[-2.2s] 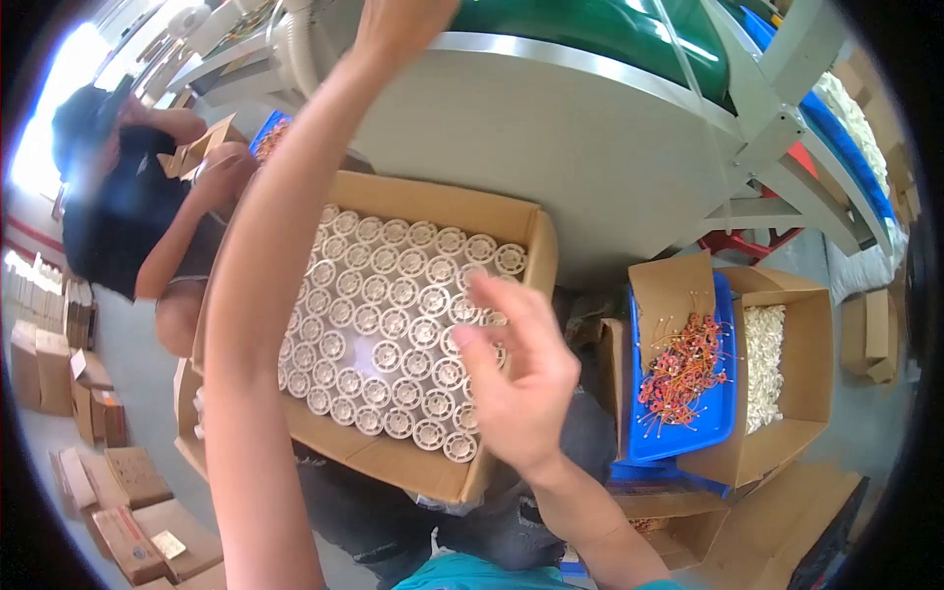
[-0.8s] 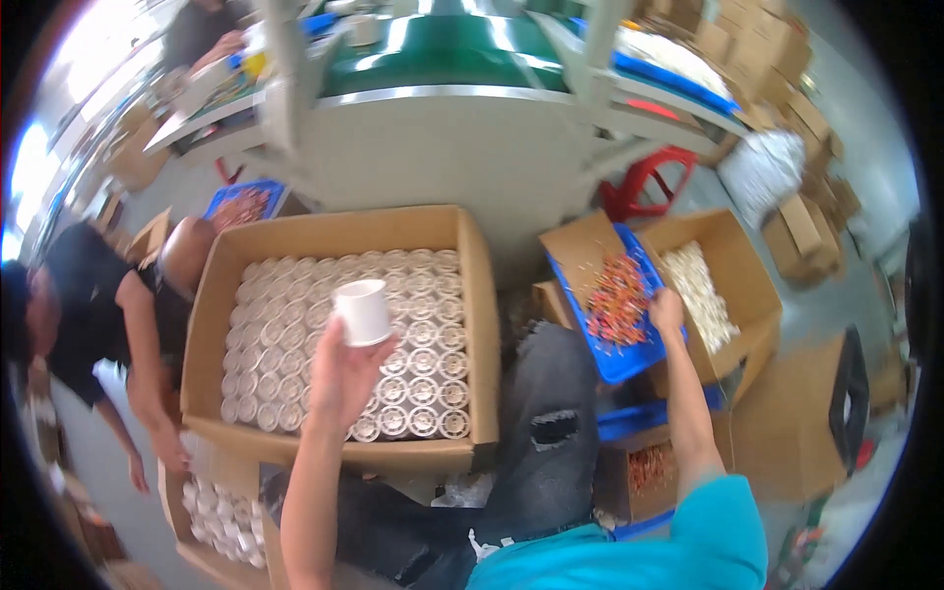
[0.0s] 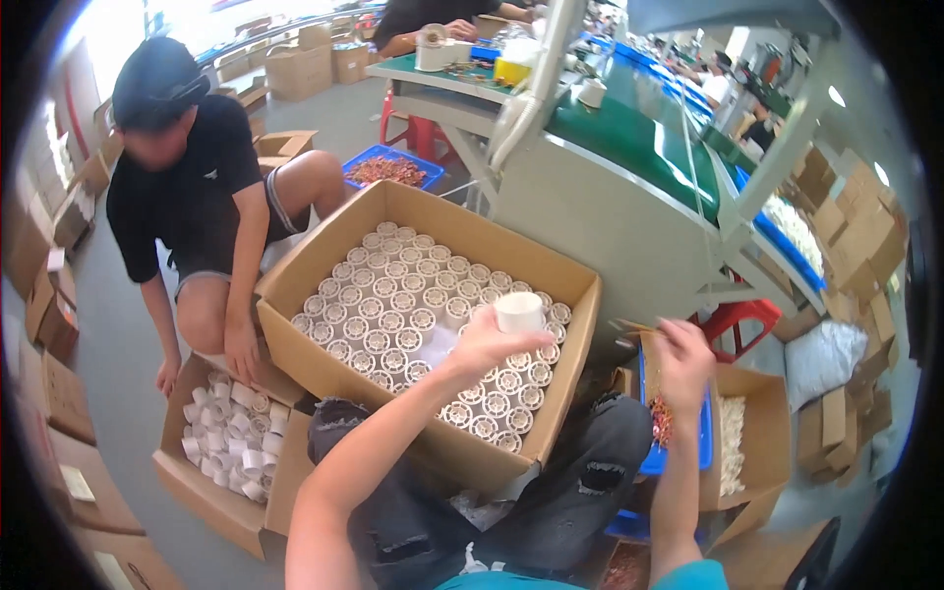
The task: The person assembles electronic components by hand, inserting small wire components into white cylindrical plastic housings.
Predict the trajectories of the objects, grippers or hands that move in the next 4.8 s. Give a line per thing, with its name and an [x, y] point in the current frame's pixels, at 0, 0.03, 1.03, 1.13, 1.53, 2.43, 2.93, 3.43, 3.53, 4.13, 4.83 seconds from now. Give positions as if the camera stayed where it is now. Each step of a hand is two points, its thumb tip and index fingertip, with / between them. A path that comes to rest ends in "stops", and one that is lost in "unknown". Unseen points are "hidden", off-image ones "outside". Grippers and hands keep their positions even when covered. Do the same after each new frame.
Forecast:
white cylindrical plastic housing: [519, 316] [507, 309] [493, 332] [485, 312] [492, 310] [518, 346] [521, 347] [521, 347] [521, 348] [456, 278] [610, 128]
small red component with yellow wires: [640, 327] [616, 320] [540, 313] [566, 301] [529, 328] [520, 340] [515, 345] [482, 320] [475, 315] [435, 283] hidden
left hand: [551, 337]/[544, 307] [541, 334]/[535, 303] [499, 364]/[496, 331] [492, 336]/[486, 299] [490, 322]/[486, 283] [510, 353]/[514, 324] [514, 355]/[518, 326] [509, 353]/[515, 328] [509, 354]/[515, 328] [465, 300]/[445, 261] [613, 135]/[613, 97]
right hand: [685, 344]/[687, 331] [650, 336]/[650, 322] [549, 322]/[547, 304] [570, 314]/[573, 296] [544, 342]/[547, 322] [513, 356]/[514, 343] [516, 353]/[512, 347] [513, 354]/[508, 341] [513, 355]/[509, 342] [481, 367]/[474, 358] [412, 415]/[412, 415]

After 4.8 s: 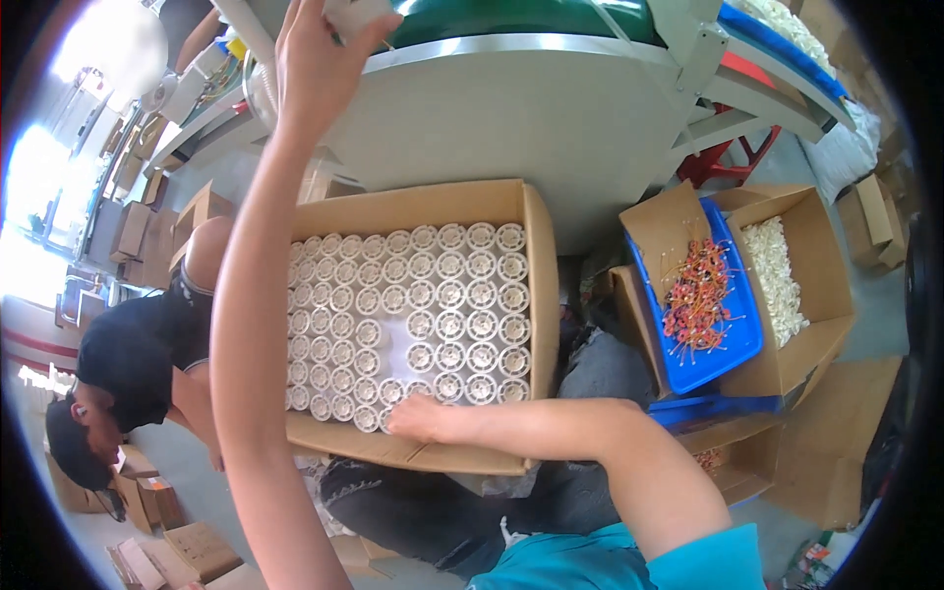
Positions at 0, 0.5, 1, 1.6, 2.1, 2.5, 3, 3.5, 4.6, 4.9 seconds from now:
white cylindrical plastic housing: [420, 324] [420, 324] [369, 336] [271, 357] [285, 376] [333, 416] [274, 401] [323, 405] [369, 406] [366, 415]
small red component with yellow wires: hidden hidden [371, 252] [338, 294] [389, 287] [388, 323] [392, 293] [367, 420] hidden hidden
left hand: [372, 19]/outside outside [422, 335]/[398, 297] [256, 348]/[276, 316] [314, 359]/[306, 326] [368, 407]/[367, 356] [337, 379]/[301, 341] [378, 372]/[326, 346] [397, 375]/[365, 355] [395, 376]/[364, 362]
right hand: [401, 430]/[403, 429] [384, 409]/[370, 404] [385, 250]/[371, 229] [354, 291]/[337, 272] [405, 279]/[385, 268] [401, 321]/[381, 307] [412, 298]/[393, 277] [396, 407]/[372, 417] [384, 397]/[370, 389] [385, 403]/[372, 395]

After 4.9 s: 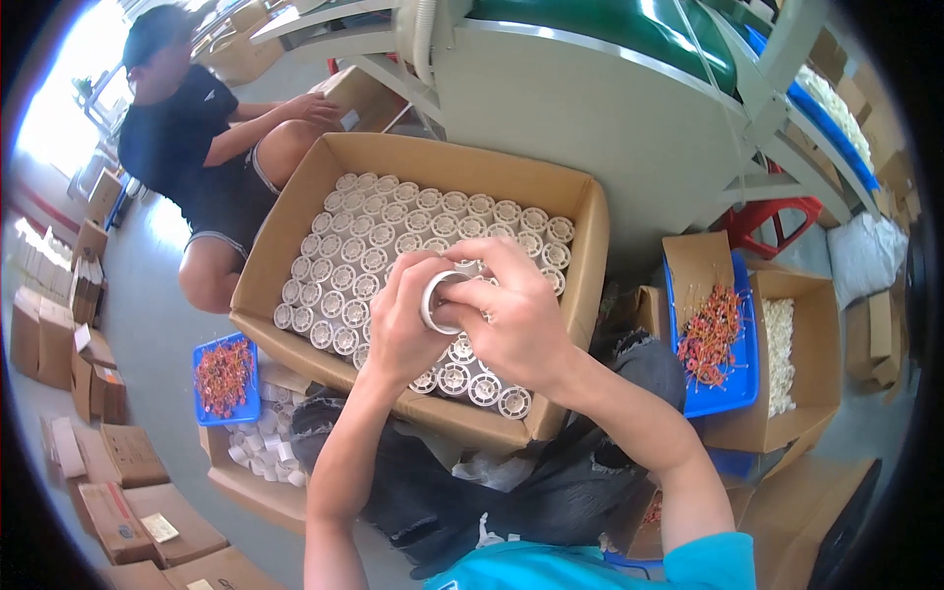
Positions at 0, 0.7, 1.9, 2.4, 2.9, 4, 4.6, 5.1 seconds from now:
white cylindrical plastic housing: [434, 248] [434, 248] [434, 248] hidden hidden [532, 288] [537, 280] [439, 303]
left hand: [461, 296]/[450, 262] [455, 298]/[449, 266] outside [441, 263]/[452, 226] [424, 265]/[431, 230] [563, 311]/[547, 285] [567, 321]/[552, 272] [455, 348]/[467, 292]
right hand: [453, 310]/[444, 296] [446, 307]/[440, 295] [515, 213]/[511, 182] [548, 183]/[544, 157] [716, 283]/[723, 260] [799, 303]/[803, 294] [784, 260]/[786, 240] [480, 252]/[474, 229]

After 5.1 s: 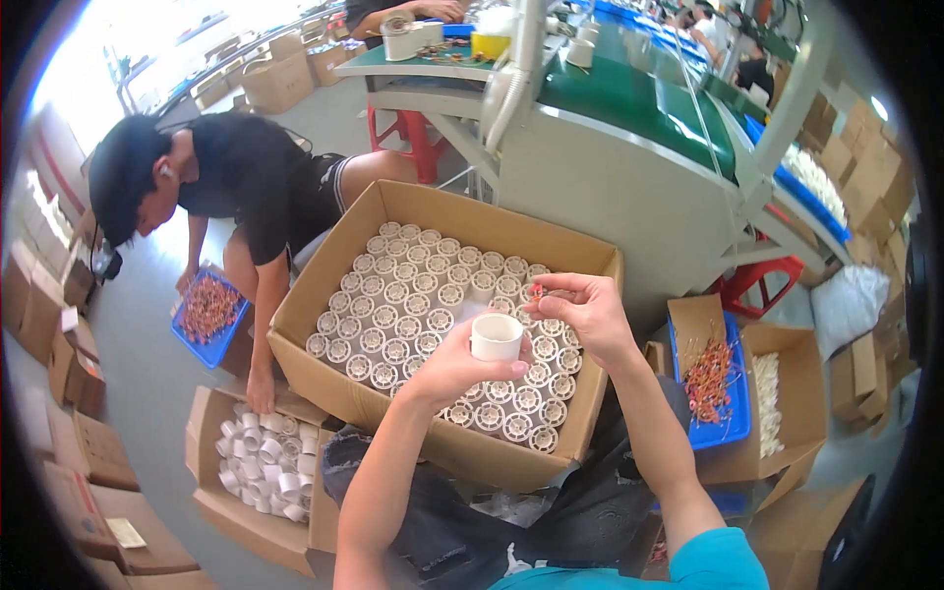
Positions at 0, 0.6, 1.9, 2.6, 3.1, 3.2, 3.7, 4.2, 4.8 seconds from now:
white cylindrical plastic housing: [496, 341] [529, 343] [524, 352] [518, 341] [526, 351] stops
small red component with yellow wires: [535, 292] [555, 307] [546, 330] [522, 350] [529, 341] [527, 341] [533, 337] [528, 347] hidden
left hand: [522, 374]/[527, 331] [517, 393]/[518, 351] [523, 379]/[521, 337] [523, 369]/[518, 326] [534, 379]/[527, 336] [535, 378]/[528, 334] [535, 379]/[529, 337] [521, 357]/[519, 318] [519, 354]/[524, 321]
right hand: [543, 297]/[536, 280] [564, 310]/[562, 292] [557, 347]/[559, 329] [537, 366]/[535, 356] [548, 349]/[547, 344] [548, 351]/[545, 345] [556, 349]/[553, 342] [540, 355]/[534, 342] [522, 357]/[517, 348]

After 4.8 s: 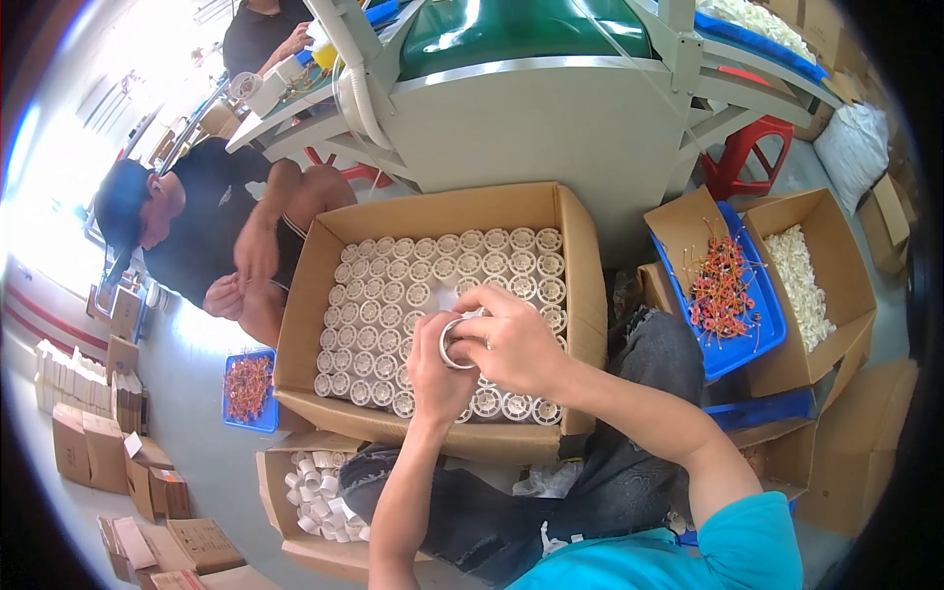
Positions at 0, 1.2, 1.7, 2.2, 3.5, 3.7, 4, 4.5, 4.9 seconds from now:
white cylindrical plastic housing: [462, 342] [456, 351] [425, 212] hidden [437, 7] stops
white cylindrical plastic housing: hidden hidden [462, 333] [462, 333] [445, 312] [468, 304] [491, 356] [424, 354] [428, 350]
small red component with yellow wires: hidden hidden hidden hidden [750, 314] [750, 322] [771, 253] [448, 321] [497, 268]
left hand: [472, 343]/[454, 313] [479, 351]/[458, 324] [455, 220]/[422, 183] [434, 25]/[412, 8] [455, 325]/[442, 320] [475, 325]/[471, 305] [505, 382]/[505, 339] [446, 375]/[444, 329] [467, 369]/[425, 322]
right hand: [463, 352]/[456, 343] [462, 357]/[454, 345] [495, 272]/[492, 240] [499, 262]/[492, 222] [756, 309]/[759, 301] [754, 320]/[760, 314] [776, 268]/[775, 243] [466, 320]/[447, 307] [506, 279]/[494, 262]

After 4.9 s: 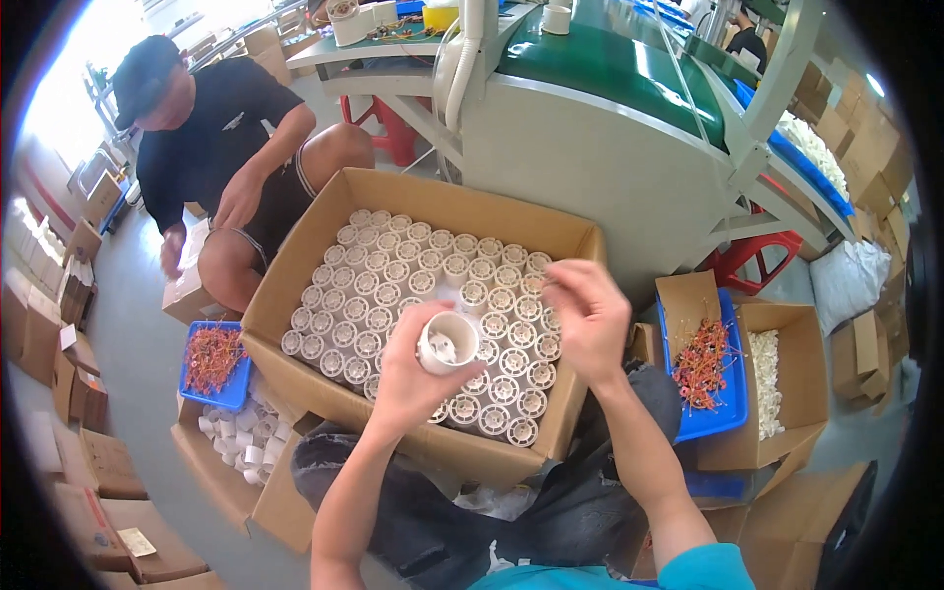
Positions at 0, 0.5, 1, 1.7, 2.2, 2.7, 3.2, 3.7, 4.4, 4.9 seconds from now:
white cylindrical plastic housing: [448, 342] [458, 350] [463, 354] [481, 365] [481, 369] [480, 362] [562, 55] [544, 38] [516, 14] [516, 14]
white cylindrical plastic housing: [474, 294] [474, 294] [474, 294] [474, 294] [474, 294] [474, 294] [474, 294] [474, 294] [496, 285] [526, 274]
small red component with yellow wires: [543, 283] [502, 343] [487, 352] hidden hidden hidden hidden hidden hidden hidden
left hand: [482, 371]/[455, 312] [487, 359]/[458, 319] [479, 360]/[461, 322] [485, 368]/[479, 336] [489, 376]/[481, 343] [488, 374]/[478, 338] [558, 80]/[526, 36] [564, 53]/[554, 18] [489, 299]/[465, 279] [548, 276]/[536, 251]
right hand: [547, 297]/[544, 277] [530, 351]/[529, 329] [506, 362]/[502, 341] [481, 377]/[478, 359] [479, 377]/[474, 365] [482, 367]/[475, 353] [525, 311]/[522, 287] [576, 289]/[578, 260] [605, 259]/[609, 233] [721, 368]/[733, 367]

